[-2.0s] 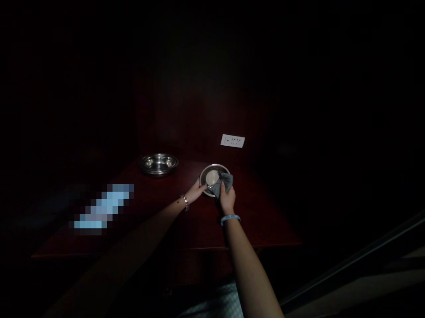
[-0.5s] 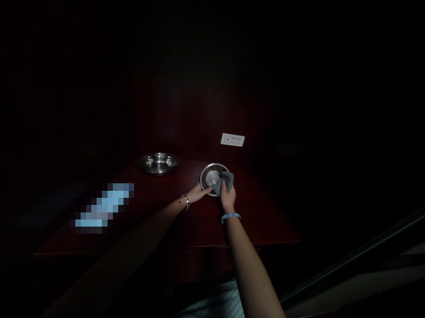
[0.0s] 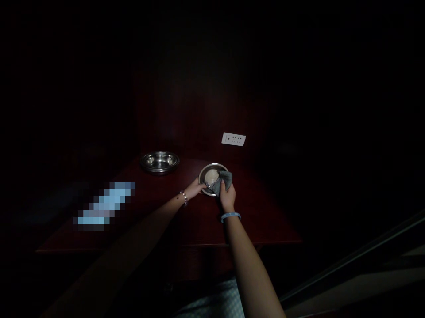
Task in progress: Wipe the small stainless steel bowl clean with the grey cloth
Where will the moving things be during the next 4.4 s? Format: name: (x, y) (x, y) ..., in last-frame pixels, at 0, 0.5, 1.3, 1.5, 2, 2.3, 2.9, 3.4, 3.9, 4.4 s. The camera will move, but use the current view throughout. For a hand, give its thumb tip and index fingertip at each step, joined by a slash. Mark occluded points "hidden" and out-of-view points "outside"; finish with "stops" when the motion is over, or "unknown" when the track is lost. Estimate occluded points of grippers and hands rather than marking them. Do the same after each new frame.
grey cloth: (223, 182) (223, 182) (222, 183) (221, 183) (222, 183) (224, 182) (226, 180) (221, 181) (224, 181) (233, 178)
left hand: (207, 186)/(209, 175) (209, 182)/(208, 173) (205, 182)/(207, 170) (203, 182)/(207, 172) (206, 181)/(208, 173) (205, 180)/(207, 176) (204, 178)/(204, 175) (206, 177)/(208, 174) stops
right hand: (223, 180)/(222, 179) (223, 180)/(222, 180) (222, 180)/(221, 179) (221, 181)/(220, 180) (222, 181)/(221, 181) (222, 180)/(222, 182) (226, 178)/(236, 177) (211, 186)/(231, 175) (216, 188)/(235, 177) (234, 180)/(238, 179)

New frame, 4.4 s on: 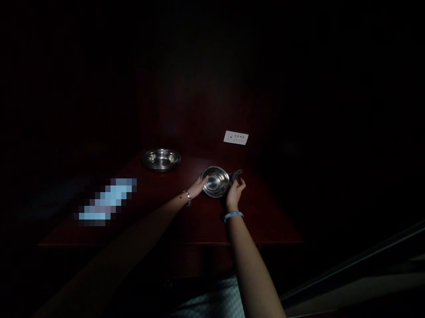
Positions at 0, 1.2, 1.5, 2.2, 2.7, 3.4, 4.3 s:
grey cloth: (235, 177) (219, 176) (216, 177) (218, 185) (221, 177) (213, 183) (218, 179)
left hand: (209, 176)/(210, 172) (206, 171)/(210, 170) (206, 171)/(211, 171) (207, 172)/(212, 171) (206, 171)/(210, 172) (204, 168)/(209, 168) (207, 170)/(211, 169)
right hand: (236, 179)/(239, 178) (209, 187)/(210, 175) (208, 187)/(206, 177) (213, 184)/(215, 190) (213, 184)/(214, 174) (210, 184)/(209, 188) (209, 185)/(209, 173)

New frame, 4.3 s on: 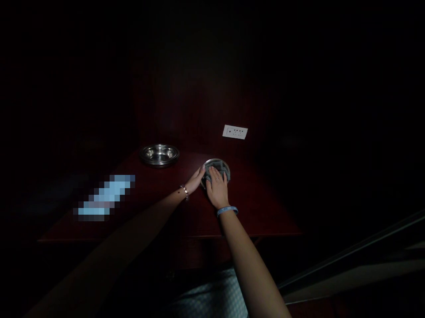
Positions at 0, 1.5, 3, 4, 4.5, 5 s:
left hand: (206, 165)/(210, 164) (202, 162)/(209, 164) (199, 161)/(203, 158) (199, 160)/(204, 163) (199, 162)/(201, 160) (203, 162)/(208, 164)
right hand: (208, 179)/(207, 168) (204, 181)/(202, 170) (203, 181)/(201, 175) (207, 180)/(209, 171) (205, 180)/(201, 178) (204, 180)/(203, 172)

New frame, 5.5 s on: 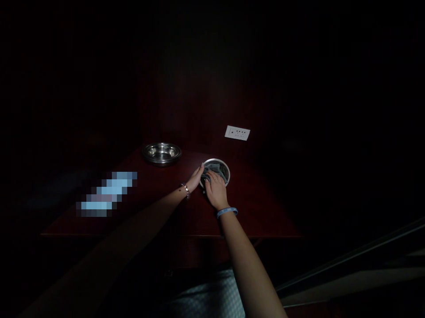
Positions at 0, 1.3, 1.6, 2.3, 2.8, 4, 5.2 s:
small stainless steel bowl: (214, 174) (209, 170) (209, 170) (215, 174) (217, 177) (215, 177) (208, 167)
grey cloth: (213, 171) (230, 170) (229, 170) (221, 174) (221, 177) (220, 180) (216, 174)
right hand: (207, 179)/(205, 173) (240, 175)/(230, 166) (235, 175)/(226, 169) (211, 181)/(211, 170) (211, 182)/(213, 171) (211, 182)/(211, 183) (207, 184)/(206, 173)

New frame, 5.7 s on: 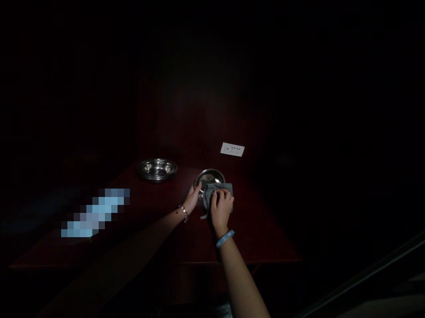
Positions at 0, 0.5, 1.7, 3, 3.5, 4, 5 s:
small stainless steel bowl: (210, 185) (217, 190) (217, 191) (199, 176) (197, 180) (200, 181) (202, 182)
grey cloth: (218, 194) (219, 194) (217, 199) (200, 189) (199, 192) (201, 194) (205, 192)
left hand: (203, 180)/(204, 178) (208, 184)/(209, 179) (209, 189)/(208, 174) (193, 177)/(193, 174) (190, 180)/(191, 180) (191, 182)/(193, 183) (197, 188)/(197, 183)
right hand: (216, 192)/(214, 190) (221, 190)/(222, 191) (216, 193)/(216, 193) (197, 183)/(196, 184) (197, 187)/(195, 187) (201, 189)/(199, 192) (204, 188)/(203, 190)

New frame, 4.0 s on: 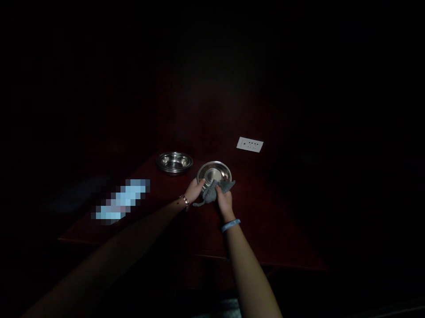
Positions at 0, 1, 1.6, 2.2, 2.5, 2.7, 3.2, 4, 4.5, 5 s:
left hand: (206, 177)/(208, 178) (211, 184)/(212, 179) (209, 184)/(211, 179) (212, 186)/(213, 179) (210, 185)/(213, 182) (208, 186)/(211, 182) (206, 183)/(208, 183) (211, 185)/(211, 179) (208, 185)/(210, 182) (207, 183)/(209, 180)

